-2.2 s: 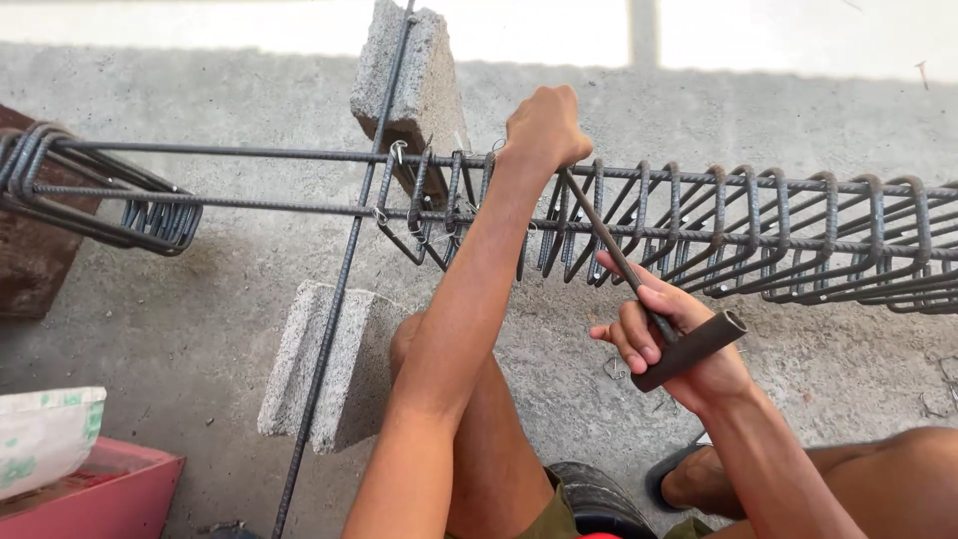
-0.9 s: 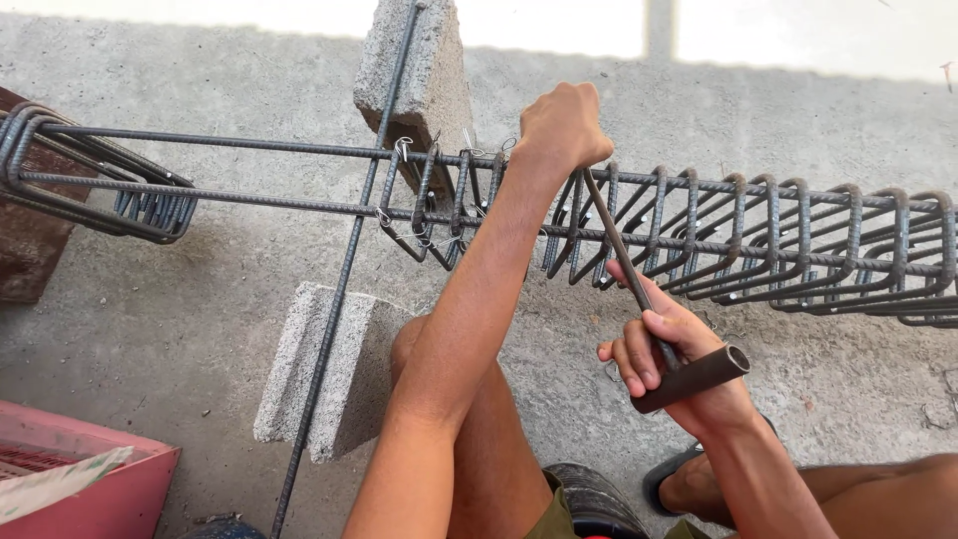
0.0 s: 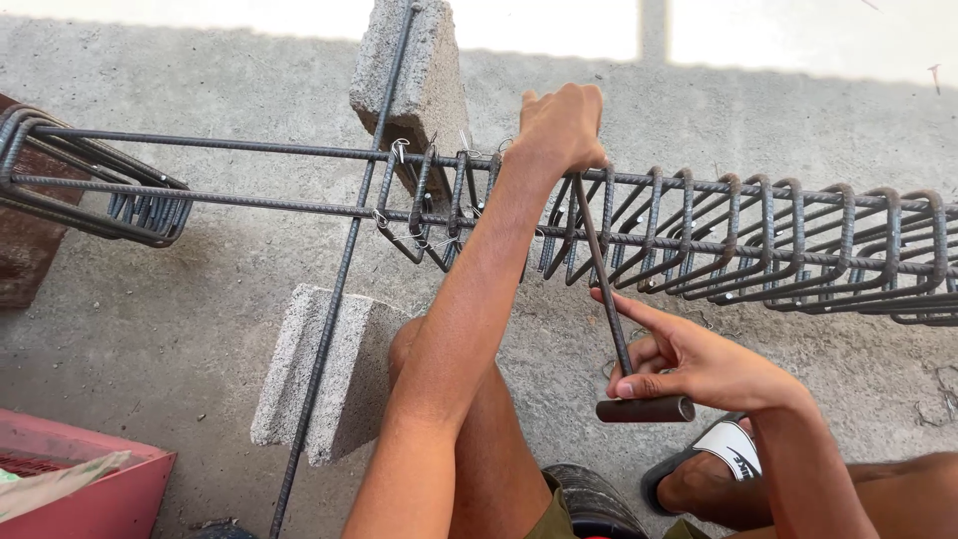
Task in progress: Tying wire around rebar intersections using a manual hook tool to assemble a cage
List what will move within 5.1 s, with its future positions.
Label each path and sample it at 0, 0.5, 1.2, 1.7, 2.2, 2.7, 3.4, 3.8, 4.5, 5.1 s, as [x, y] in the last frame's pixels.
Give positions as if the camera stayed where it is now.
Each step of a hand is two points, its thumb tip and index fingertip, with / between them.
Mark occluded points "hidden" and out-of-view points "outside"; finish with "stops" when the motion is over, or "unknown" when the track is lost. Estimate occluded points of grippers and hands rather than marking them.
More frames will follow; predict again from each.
T-handle metal hook tool: [603, 281] [618, 270] [620, 281] [625, 267] [643, 251] [639, 252] [614, 277] [614, 273] [633, 276] [616, 281]
left hand: [598, 166]/[589, 146] [612, 160]/[589, 155] [599, 188]/[594, 175] [617, 154]/[593, 163] [607, 160]/[584, 164] [604, 163]/[589, 160] [593, 148]/[590, 152] [585, 143]/[581, 151] [584, 127]/[580, 147] [580, 129]/[576, 145]
right hand: [622, 391]/[602, 294] [653, 357]/[630, 334] [661, 367]/[637, 341] [668, 363]/[665, 331] [681, 321]/[686, 287] [675, 331]/[677, 283] [592, 405]/[639, 312] [609, 404]/[634, 317] [701, 392]/[645, 322] [681, 376]/[631, 330]

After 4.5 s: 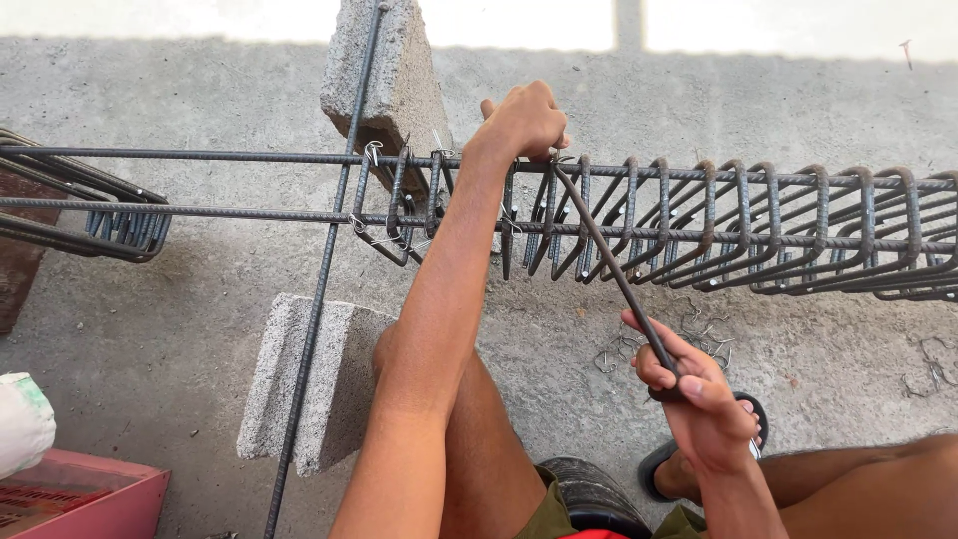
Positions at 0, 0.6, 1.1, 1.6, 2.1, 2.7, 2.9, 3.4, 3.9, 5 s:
T-handle metal hook tool: [615, 269] [600, 276] [591, 272] [597, 276] [596, 273] [597, 275] [597, 274] [609, 273] [616, 272] [620, 266]
left hand: [562, 122]/[560, 142] [559, 125]/[556, 141] [551, 140]/[556, 142] [558, 143]/[557, 143] [571, 140]/[558, 148] [564, 133]/[558, 141] [558, 136]/[554, 141] [556, 134]/[556, 141] [557, 135]/[555, 142] [570, 140]/[555, 149]
right hand: [687, 383]/[630, 315] [669, 367]/[618, 323] [650, 370]/[603, 324] [631, 398]/[608, 344] [601, 357]/[599, 357] [613, 350]/[598, 354] [614, 350]/[598, 353] [633, 346]/[621, 349] [646, 341]/[630, 348] [641, 342]/[644, 333]

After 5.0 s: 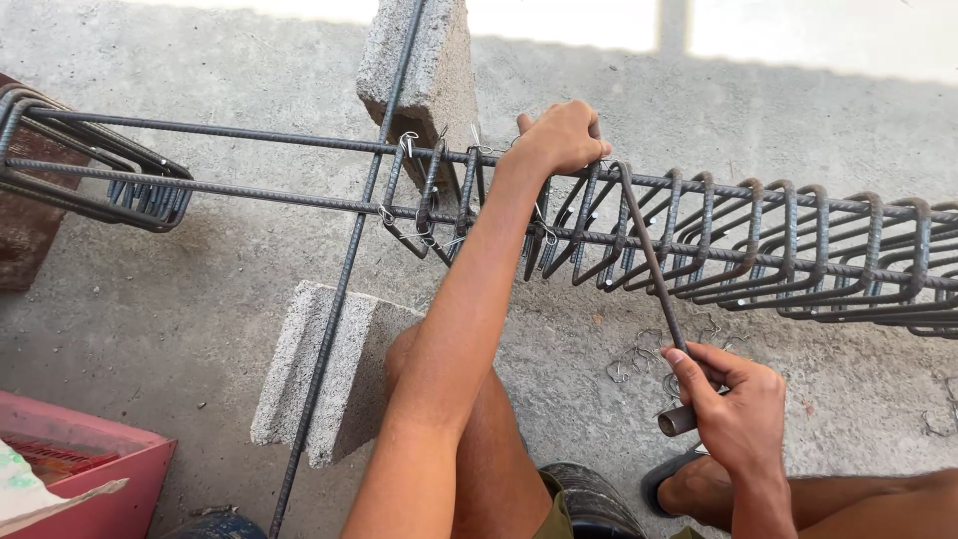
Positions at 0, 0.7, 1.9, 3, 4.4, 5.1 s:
T-handle metal hook tool: [657, 280] [649, 280] [648, 289] [674, 294] [682, 307] [683, 303]
left hand: [613, 146]/[596, 154] [604, 134]/[576, 154] [638, 189]/[584, 166] [622, 161]/[607, 144] [549, 236]/[526, 208] [548, 219]/[538, 204]
right hand: [673, 360]/[676, 351] [660, 360]/[651, 357] [661, 361]/[675, 359] [727, 367]/[736, 357] [709, 404]/[720, 379] [710, 396]/[718, 380]

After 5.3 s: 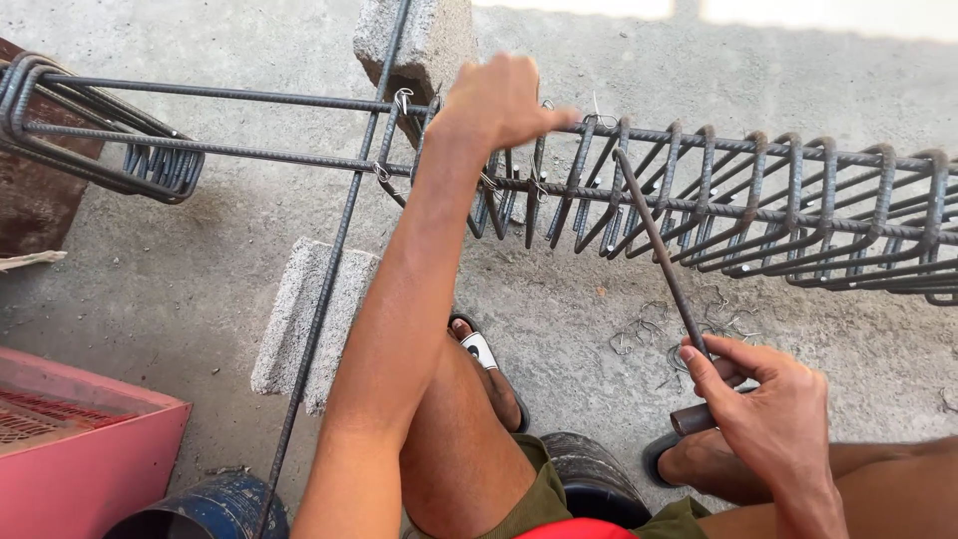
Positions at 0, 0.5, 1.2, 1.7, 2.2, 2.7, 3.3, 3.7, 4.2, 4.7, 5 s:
T-handle metal hook tool: [666, 268] [668, 264] [661, 263] [663, 264] [659, 262] [668, 257] [648, 185] [614, 183] [613, 182] [613, 177] [564, 184]
left hand: [578, 113]/[521, 122] [551, 106]/[532, 109] [569, 122]/[541, 107] [588, 116]/[535, 104] [549, 117]/[536, 107] [553, 117]/[542, 107] [581, 149]/[557, 151] [581, 157]/[571, 167] [579, 164]/[566, 175] [567, 110]/[539, 127] [534, 68]/[517, 82]
right hand: [690, 363]/[703, 344] [691, 363]/[701, 344] [686, 364]/[697, 344] [686, 364]/[696, 343] [683, 362]/[696, 341] [687, 354]/[698, 335] [643, 246]/[663, 202] [615, 236]/[623, 197] [608, 234]/[619, 194] [592, 256]/[624, 204] [544, 274]/[574, 223]

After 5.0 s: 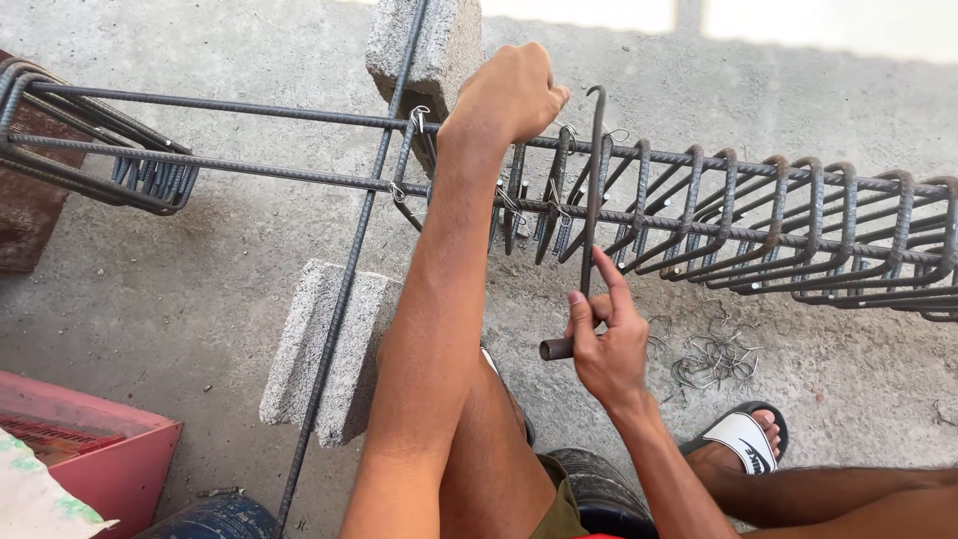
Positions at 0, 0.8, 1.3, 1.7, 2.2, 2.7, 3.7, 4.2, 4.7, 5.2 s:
T-handle metal hook tool: [593, 210] [586, 211] [634, 204] [757, 235] [845, 223] [832, 210] [907, 211] stops
thin silver tie wire: hidden hidden hidden hidden hidden hidden [769, 297] [749, 272] [779, 264] [839, 226]
left hand: [562, 91]/[541, 104] [564, 94]/[538, 105] [567, 94]/[540, 110] [640, 240]/[590, 234] [653, 351]/[651, 358] [634, 380]/[636, 379] [800, 260]/[791, 292] [803, 242]/[779, 232] [791, 241]/[789, 218] [835, 247]/[831, 263]
right hand: [570, 300]/[601, 248] [569, 298]/[598, 249] [609, 294]/[640, 249] [753, 320]/[772, 263] [856, 303]/[876, 247] [837, 296]/[860, 240] [851, 309]/[839, 266] [817, 282]/[827, 241] [805, 281]/[811, 266] [870, 263]/[880, 255]

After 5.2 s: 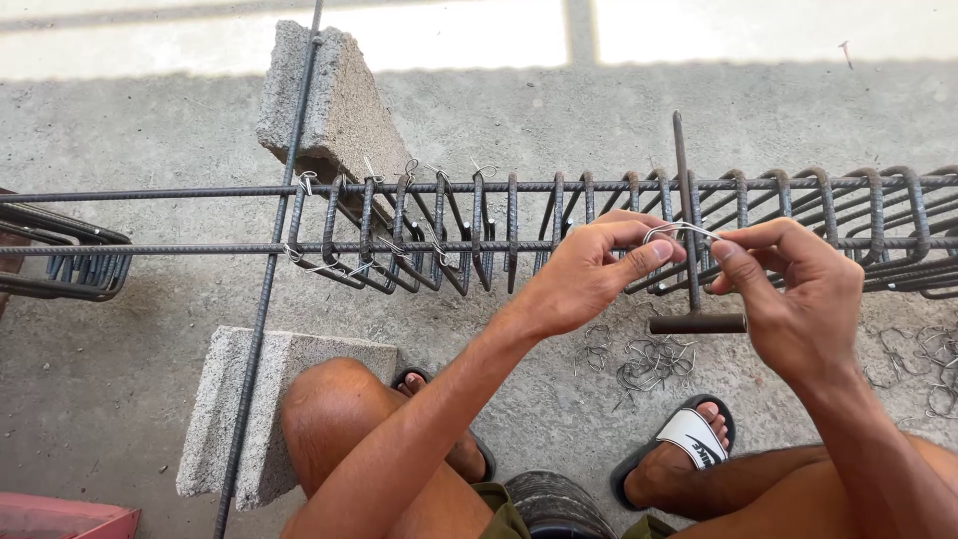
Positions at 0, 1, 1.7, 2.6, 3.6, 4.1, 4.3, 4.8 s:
thin silver tie wire: [678, 228] [664, 264] [662, 279] [665, 355] [666, 270] [659, 274] [655, 286] [664, 291]
left hand: [665, 250]/[678, 262] [657, 241]/[649, 296] [651, 274]/[619, 308] [637, 357]/[603, 369] [667, 252]/[640, 275] [665, 259]/[634, 279] [656, 270]/[625, 293] [659, 296]/[626, 311]
right hand: [716, 255]/[722, 247] [673, 280]/[662, 256] [677, 292]/[662, 279] [684, 355]/[705, 406] [671, 298]/[665, 298] [676, 294]/[656, 307] [669, 308]/[657, 317] [688, 321]/[653, 313]

